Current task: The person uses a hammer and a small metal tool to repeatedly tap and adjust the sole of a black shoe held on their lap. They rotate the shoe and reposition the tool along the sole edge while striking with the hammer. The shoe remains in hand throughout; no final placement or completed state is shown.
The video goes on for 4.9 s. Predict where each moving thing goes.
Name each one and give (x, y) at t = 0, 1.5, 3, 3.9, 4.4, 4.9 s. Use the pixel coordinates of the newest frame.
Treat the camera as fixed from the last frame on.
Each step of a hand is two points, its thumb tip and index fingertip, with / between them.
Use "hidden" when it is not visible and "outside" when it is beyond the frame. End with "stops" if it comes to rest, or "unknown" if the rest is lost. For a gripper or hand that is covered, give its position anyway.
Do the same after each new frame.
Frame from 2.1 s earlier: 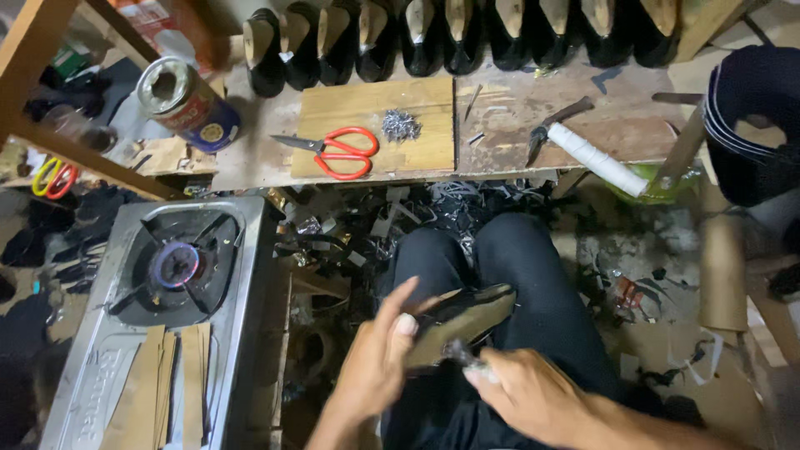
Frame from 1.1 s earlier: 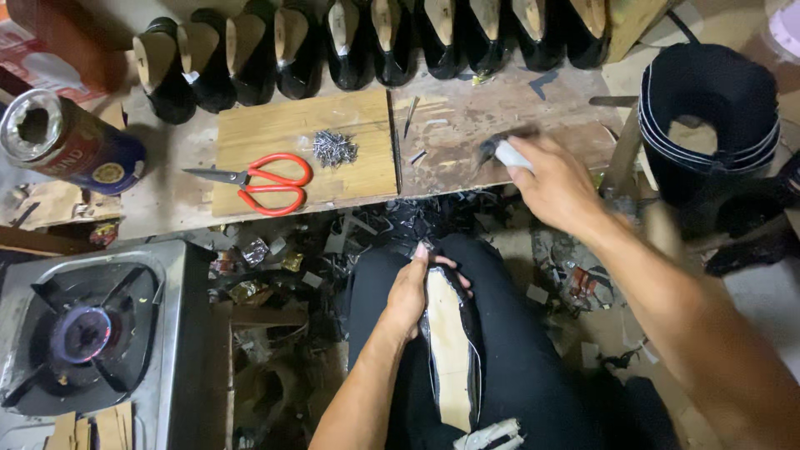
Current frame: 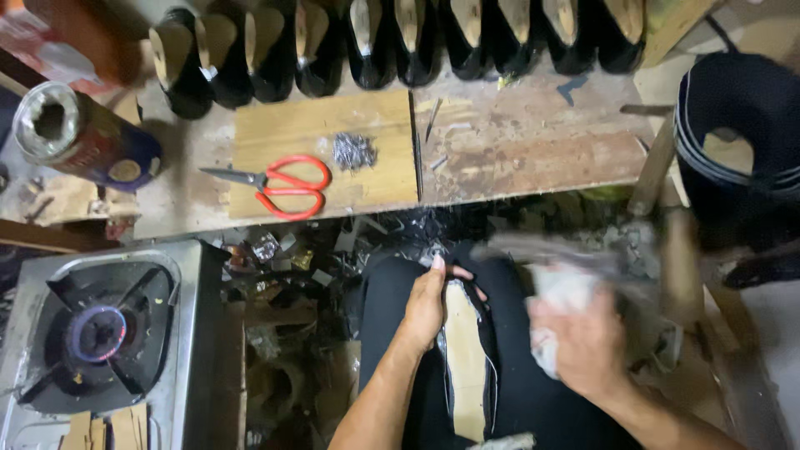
black shoe on wooden last: (466, 356) (471, 364) (470, 418) (430, 429) (436, 403) (434, 411)
hammer with white wrapped handle: (562, 285) (533, 336) (555, 370) (553, 192) (556, 185) (556, 185)
left hand: (436, 259)/(471, 279) (433, 263)/(474, 278) (412, 331)/(472, 358) (350, 353)/(405, 355) (357, 333)/(409, 337) (349, 348)/(401, 345)
right hand: (551, 288)/(548, 271) (526, 337)/(534, 308) (559, 393)/(542, 345) (552, 218)/(560, 173) unknown

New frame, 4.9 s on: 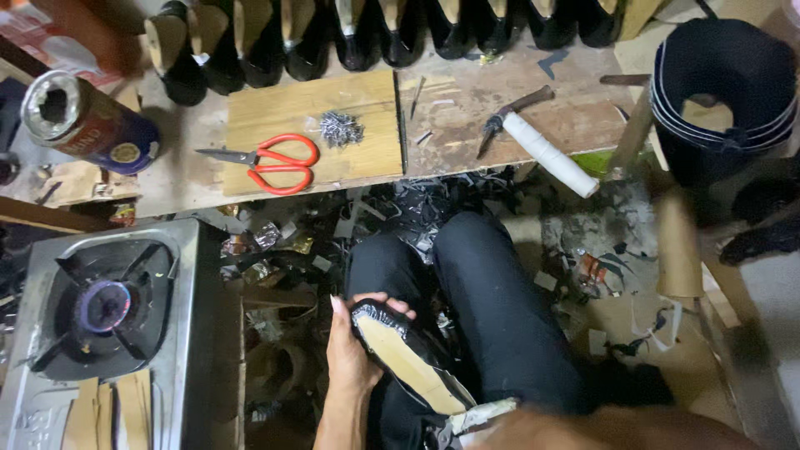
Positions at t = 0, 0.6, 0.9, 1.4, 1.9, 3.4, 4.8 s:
black shoe on wooden last: (412, 357) (458, 302) (443, 320) (492, 376) (461, 374) (455, 385) (464, 391)
left hand: (330, 300)/(380, 297) (351, 221)/(402, 190) (354, 232)/(410, 206) (426, 308)/(432, 264) (469, 387)/(439, 288) (466, 392)/(428, 287) (469, 391)/(436, 299)
right hand: outside/(459, 434) (495, 377)/(503, 318) (476, 396)/(493, 344) (506, 405)/(505, 311) (464, 360)/(458, 280) (464, 371)/(449, 300) (469, 386)/(450, 310)

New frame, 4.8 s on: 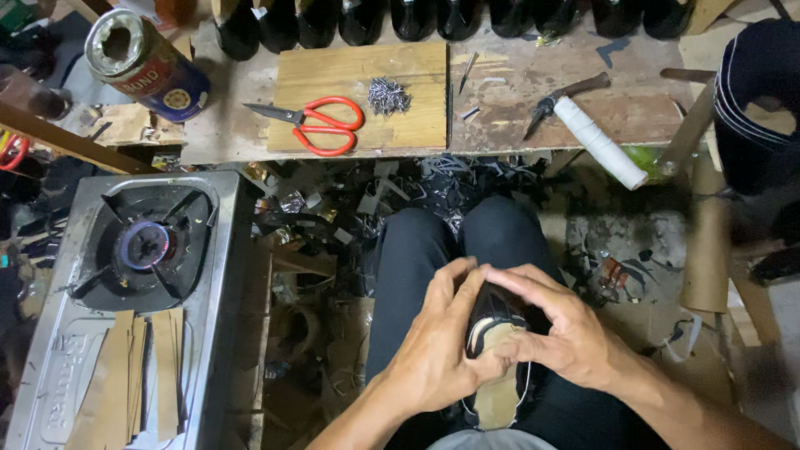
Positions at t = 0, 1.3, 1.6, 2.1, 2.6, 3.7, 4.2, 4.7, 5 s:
black shoe on wooden last: (498, 356) (499, 348) (467, 329) (462, 312) (454, 314) (574, 408) (579, 402) (579, 391) (577, 386)
metal pincers with white wrapped handles: hidden (556, 340) (516, 309) (424, 96) (527, 263) (688, 444) outside (683, 434) (680, 427)
left hand: (504, 356)/(479, 267) (507, 326)/(476, 252) (467, 298)/(433, 241) (463, 290)/(427, 228) (465, 304)/(426, 230) outside/(582, 357) (571, 446)/(583, 351) (570, 430)/(584, 339) (571, 425)/(584, 334)
right hand: (504, 352)/(489, 280) (557, 344)/(549, 353) (502, 308)/(508, 315) (435, 110)/(433, 110) (511, 266)/(512, 278) outside outside outside (705, 446)/outside

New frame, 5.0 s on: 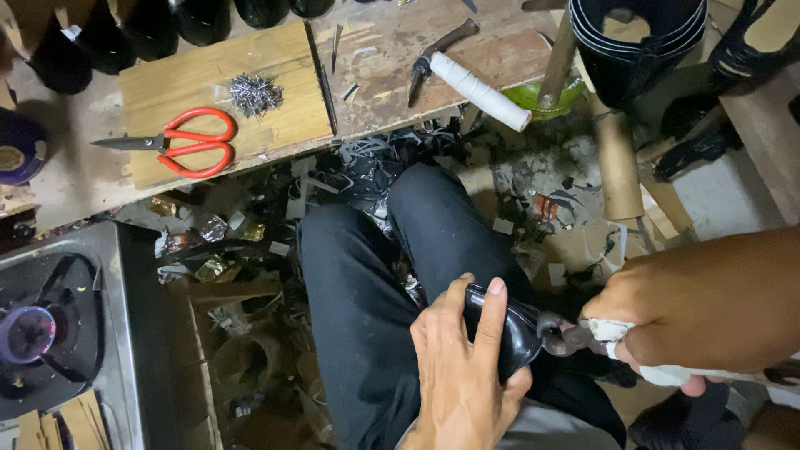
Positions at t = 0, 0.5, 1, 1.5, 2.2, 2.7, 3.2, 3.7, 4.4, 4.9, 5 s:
black shoe on wooden last: (506, 334) (474, 309) (424, 274) (414, 310) (434, 297) (414, 301) (406, 320) (403, 315) (405, 320) (421, 314) (425, 314)
metal pincers with white wrapped handles: (609, 340) (572, 302) (485, 291) (486, 303) (520, 288) (456, 287) (461, 265) (442, 263) (463, 322) (502, 318) (507, 315)
left hand: (515, 372)/(495, 283) (489, 340)/(455, 257) (438, 292)/(398, 234) (417, 296)/(376, 236) (451, 316)/(412, 244) (422, 288)/(384, 231) (400, 291)/(375, 245) (410, 284)/(373, 240) (403, 298)/(375, 238) (431, 325)/(401, 258) (434, 326)/(405, 261)
right hand: (629, 353)/(649, 370) (567, 324)/(581, 324) (469, 301)/(480, 290) (473, 312)/(469, 307) (508, 303)/(522, 316) (451, 300)/(437, 285) (443, 298)/(443, 245) (434, 284)/(438, 243) (464, 330)/(444, 331) (498, 317)/(481, 334) (501, 319)/(493, 342)

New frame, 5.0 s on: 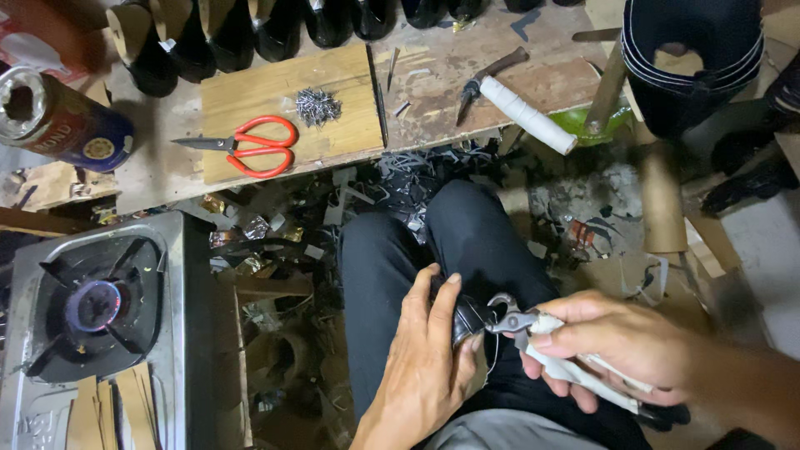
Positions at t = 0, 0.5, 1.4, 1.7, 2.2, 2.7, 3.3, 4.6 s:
black shoe on wooden last: (466, 328) (447, 327) (476, 307) (465, 310) (455, 326) (455, 323) (477, 346) (478, 340)
metal pincers with white wrapped handles: (546, 337) (488, 333) (530, 309) (510, 309) (527, 330) (516, 336) (571, 345) (554, 345)
left hand: (474, 340)/(451, 275) (454, 321)/(421, 260) (481, 325)/(450, 246) (470, 310)/(442, 241) (443, 299)/(415, 247) (450, 325)/(431, 269) (478, 370)/(439, 279) (480, 356)/(469, 305)
right hand: (540, 341)/(530, 363) (477, 335)/(464, 330) (522, 321)/(512, 311) (497, 319)/(487, 297) (528, 342)/(512, 346) (517, 343)/(494, 347) (569, 366)/(557, 358) (576, 370)/(533, 324)

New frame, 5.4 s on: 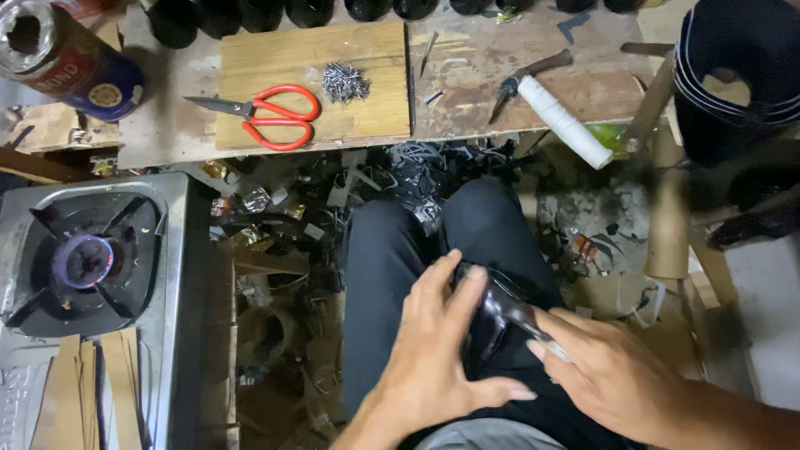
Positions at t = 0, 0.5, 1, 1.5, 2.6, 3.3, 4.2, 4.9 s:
black shoe on wooden last: (494, 331) (457, 327) (477, 324) (482, 331) (511, 253) (452, 244) (140, 218) (415, 243)
metal pincers with white wrapped handles: (540, 335) (541, 352) (532, 351) (534, 365) (610, 317) (471, 335) (482, 321) (472, 329)
left hand: (504, 368)/(470, 274) (442, 296)/(441, 255) (477, 325)/(477, 282) (485, 347)/(484, 297) (454, 320)/(434, 256) (423, 286)/(411, 242) (196, 272)/(100, 245) (377, 270)/(376, 240)
right hand: (540, 357)/(523, 313) (535, 365)/(516, 358) (530, 362)/(506, 357) (521, 379)/(507, 353) (597, 311)/(577, 305) (467, 339)/(458, 339) (480, 325)/(474, 315) (474, 340)/(468, 338)

